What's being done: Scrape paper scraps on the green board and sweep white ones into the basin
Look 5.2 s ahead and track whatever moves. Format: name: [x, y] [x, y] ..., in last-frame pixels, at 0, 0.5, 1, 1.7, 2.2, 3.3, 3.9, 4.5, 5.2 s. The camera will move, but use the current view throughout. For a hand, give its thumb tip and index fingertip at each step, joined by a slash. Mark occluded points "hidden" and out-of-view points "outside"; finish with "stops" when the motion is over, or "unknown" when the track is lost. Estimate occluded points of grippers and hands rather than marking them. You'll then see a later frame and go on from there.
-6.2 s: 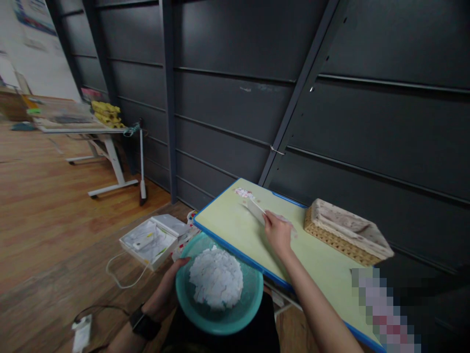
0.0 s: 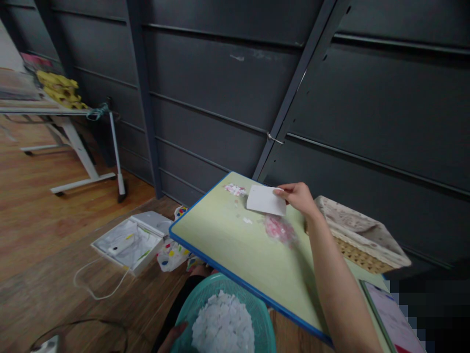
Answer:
white scraper card: [266, 200] [265, 202] [262, 232] [264, 235] [261, 236] [251, 253] [256, 251] [266, 244] [264, 244]
teal plastic basin: hidden hidden [215, 318] [205, 324] [201, 324] [202, 330] [203, 333] stops
white paper scrap: [248, 222] [248, 222] [244, 224] [238, 240] stops
right hand: [275, 191]/[274, 192] [274, 192]/[274, 193] [277, 241]/[274, 236] [282, 255]/[278, 248] [280, 253]/[274, 245] [273, 267]/[266, 258] [277, 262]/[271, 253] [284, 259]/[280, 251] [283, 260]/[280, 252]

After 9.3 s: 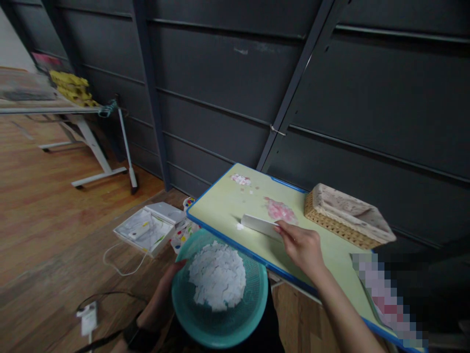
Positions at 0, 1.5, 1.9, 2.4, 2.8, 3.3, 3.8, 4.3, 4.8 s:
white scraper card: [261, 227] [251, 239] [270, 197] [261, 194] [255, 210] [258, 189] [252, 188] [246, 185] [240, 197]
teal plastic basin: [220, 289] [219, 281] [217, 279] stops
left hand: [190, 262]/[196, 257] [188, 254]/[192, 258] [186, 254]/[190, 255] [185, 252]/[192, 254] [184, 251]/[189, 256] [181, 252]/[189, 252] [182, 251]/[185, 256] [179, 255]/[185, 257] [179, 254]/[186, 254]
right hand: [279, 229]/[274, 225] [271, 254]/[262, 245] [283, 202]/[280, 201] [270, 194]/[267, 195] [268, 213]/[263, 213] [268, 187]/[266, 188] [261, 186]/[259, 186] [255, 184]/[253, 185] [251, 196]/[247, 199]

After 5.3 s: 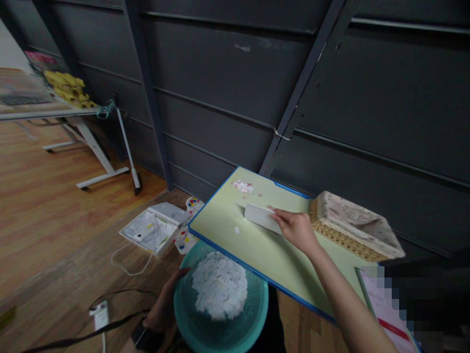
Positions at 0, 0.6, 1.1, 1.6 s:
white scraper card: [263, 218] [255, 242] [259, 247] [256, 242]
right hand: [274, 215]/[269, 214] [273, 248]/[266, 242] [278, 259]/[271, 251] [275, 254]/[269, 247]

